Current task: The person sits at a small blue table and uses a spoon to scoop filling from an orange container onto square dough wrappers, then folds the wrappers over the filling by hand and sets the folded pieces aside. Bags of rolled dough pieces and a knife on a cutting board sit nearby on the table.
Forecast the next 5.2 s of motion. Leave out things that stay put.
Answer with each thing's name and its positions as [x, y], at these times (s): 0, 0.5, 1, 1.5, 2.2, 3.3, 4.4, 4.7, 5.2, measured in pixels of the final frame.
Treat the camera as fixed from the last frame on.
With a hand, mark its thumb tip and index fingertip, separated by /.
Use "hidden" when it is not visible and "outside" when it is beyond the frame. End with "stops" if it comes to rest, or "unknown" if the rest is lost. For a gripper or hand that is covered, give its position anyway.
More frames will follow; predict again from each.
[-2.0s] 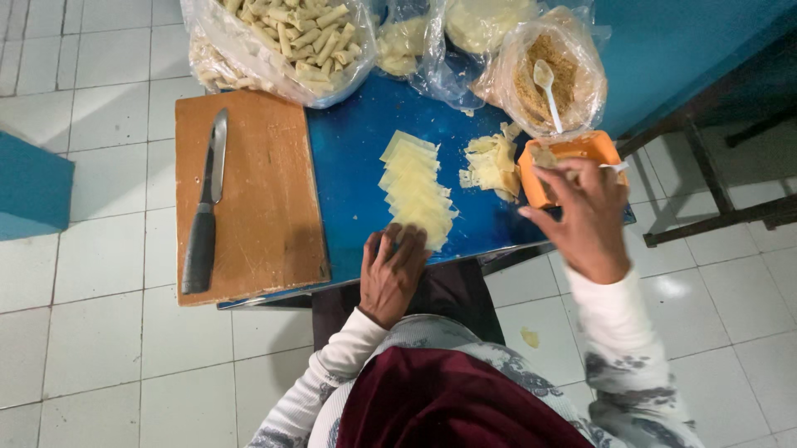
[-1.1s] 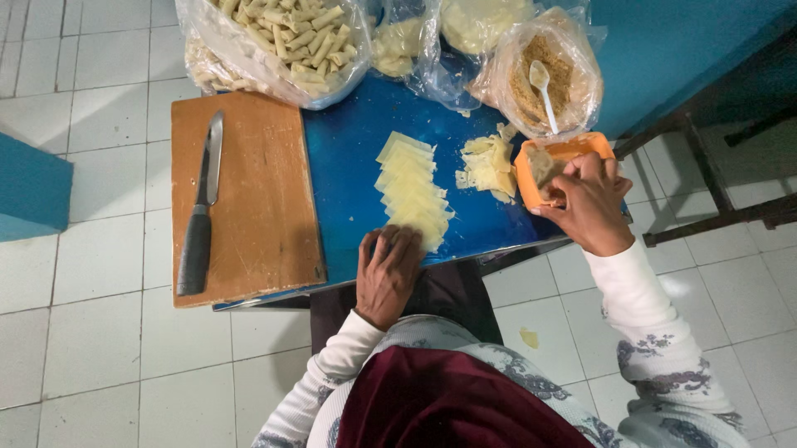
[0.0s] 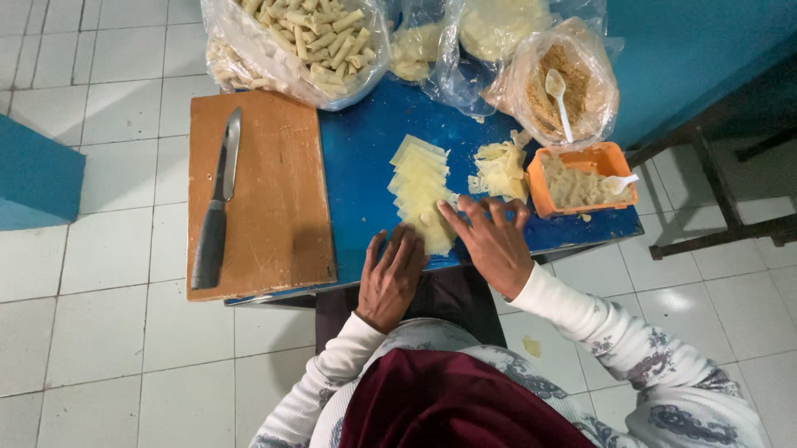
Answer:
left hand: [422, 258]/[418, 237] [426, 254]/[418, 239] [430, 266]/[421, 248] [426, 264]/[421, 246] [428, 262]/[421, 246] [432, 237]/[412, 195] [422, 224]/[407, 182] [420, 224]/[407, 182] [426, 219]/[411, 188]
right hand: [473, 227]/[443, 205] [460, 230]/[420, 212] [474, 204]/[438, 181] [467, 221]/[426, 198] [471, 211]/[423, 192] [452, 184]/[406, 166] [462, 181]/[437, 154] [464, 180]/[414, 169] [455, 157]/[398, 145]

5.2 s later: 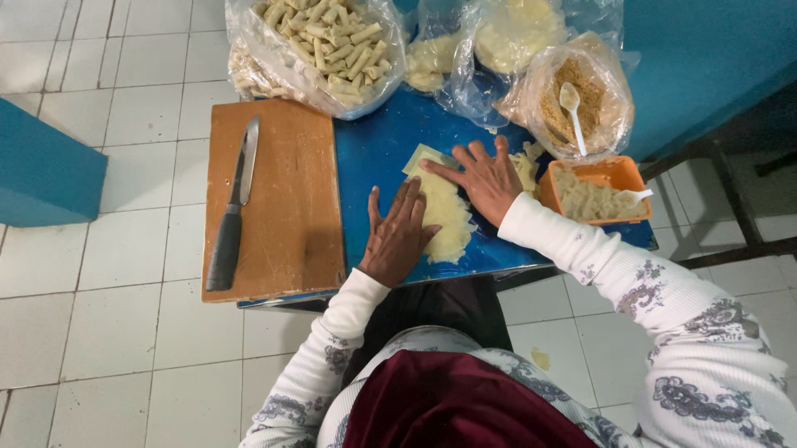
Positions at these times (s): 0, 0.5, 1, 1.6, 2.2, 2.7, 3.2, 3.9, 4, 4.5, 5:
white plastic spoon: [574, 113] [574, 113] [574, 113] [574, 113] [574, 113] [574, 113] [574, 113] [569, 109] [568, 109] [589, 126] [586, 132]
left hand: [437, 228]/[422, 196] [441, 225]/[423, 194] [450, 222]/[427, 197] [449, 212]/[427, 189] [433, 215]/[420, 194] [424, 213]/[417, 182] [430, 204]/[417, 172] [424, 220]/[419, 187] [424, 230]/[418, 199] [425, 259]/[408, 240] [424, 255]/[405, 243]
right hand: [467, 167]/[411, 154] [458, 156]/[412, 136] [454, 159]/[404, 144] [462, 141]/[425, 117] [595, 262]/[573, 215] [503, 229]/[467, 191] [471, 178]/[434, 147] [577, 126]/[580, 106] [579, 126]/[582, 105] [605, 141]/[601, 134] [608, 141]/[603, 130]

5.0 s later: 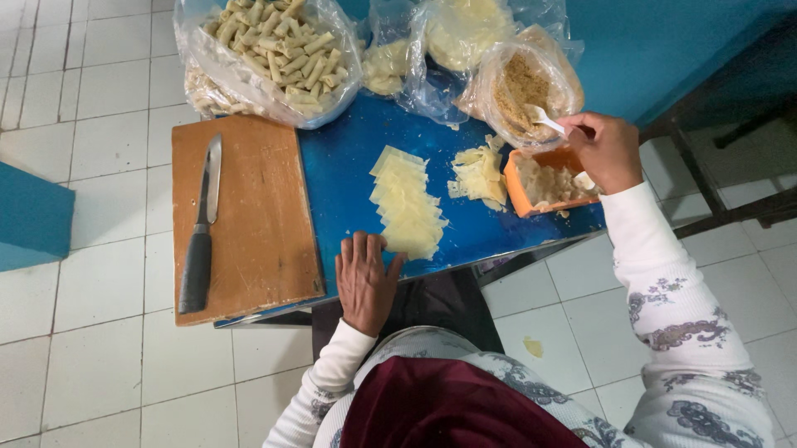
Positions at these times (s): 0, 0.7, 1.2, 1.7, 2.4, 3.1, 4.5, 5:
white plastic spoon: [545, 121] [457, 200] [429, 239] [434, 230] [520, 102] stops
left hand: [403, 256]/[383, 246] [402, 254]/[381, 243] [396, 248]/[386, 246] [393, 243]/[392, 245] [406, 259]/[400, 237] [411, 261]/[402, 236] [406, 228]/[403, 230] [405, 223]/[403, 226]
right hand: [568, 127]/[562, 118] [489, 206]/[478, 201] [465, 250]/[447, 236] [475, 243]/[457, 228] [456, 240]/[449, 231] [426, 252]/[426, 238] [415, 238]/[417, 231] [414, 239]/[419, 228]

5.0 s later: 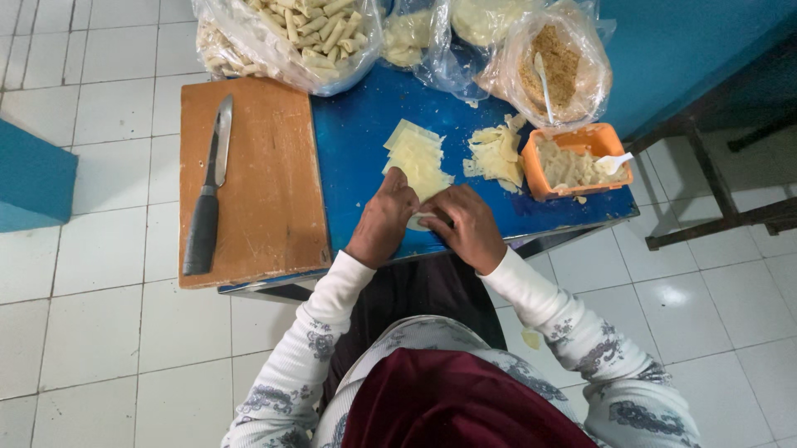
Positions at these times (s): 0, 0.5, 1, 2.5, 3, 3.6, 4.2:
white plastic spoon: [543, 82] [543, 82] [543, 82] [546, 81] [572, 73] [563, 75] [492, 148]
left hand: [415, 203]/[412, 206] [420, 208]/[413, 204] [419, 238]/[421, 212] [426, 243]/[422, 210] [425, 242]/[421, 210] [423, 244]/[420, 211] [403, 226]/[395, 211]
right hand: [422, 220]/[428, 208] [427, 213]/[429, 204] [445, 209]/[427, 184] [553, 87]/[554, 89] [585, 89]/[587, 80] [574, 85]/[572, 77] [528, 164]/[516, 158]

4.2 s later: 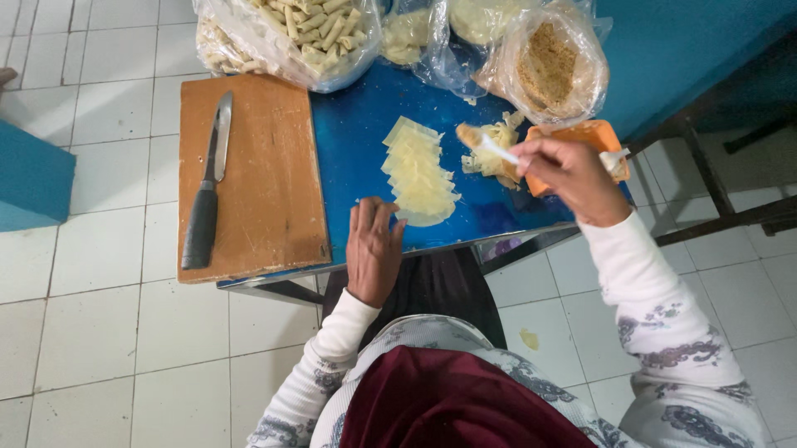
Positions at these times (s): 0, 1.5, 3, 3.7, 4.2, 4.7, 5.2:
white plastic spoon: [491, 146] [480, 182] [548, 79] stops
left hand: [402, 224]/[394, 208] [404, 213]/[398, 201] [421, 233]/[416, 203] [411, 206]/[414, 201] [417, 203]/[414, 198] [417, 197]/[413, 194] [413, 212]/[407, 192]
right hand: [526, 162]/[514, 156] [519, 191]/[511, 180] [439, 221]/[435, 210] [431, 211]/[429, 201] [427, 206]/[428, 200] [425, 207]/[427, 198] [437, 208]/[425, 182]

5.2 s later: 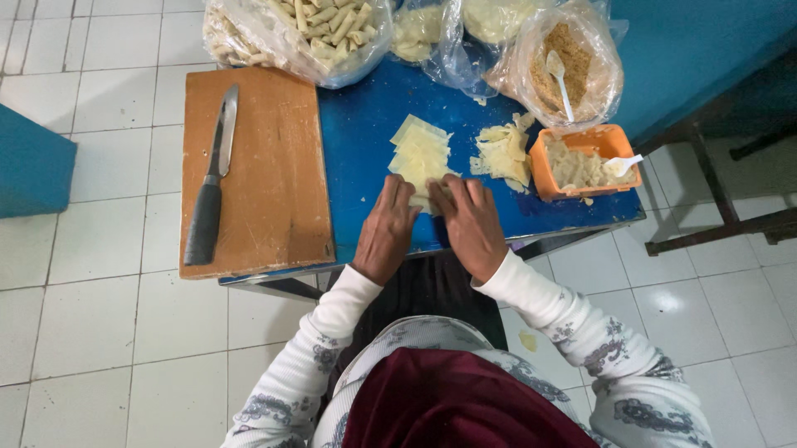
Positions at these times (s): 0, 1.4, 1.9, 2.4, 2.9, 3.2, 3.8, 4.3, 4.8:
white plastic spoon: [560, 81] hidden [556, 78] [557, 69] [573, 83] [571, 80] [510, 135] [453, 194] [453, 193]
left hand: [418, 212]/[413, 191] [442, 238]/[439, 203] [434, 231]/[431, 204] [408, 204]/[399, 198] [403, 199]/[404, 191] [405, 199]/[402, 188] [405, 196]/[400, 178] [408, 192]/[401, 175] [412, 195]/[401, 172]

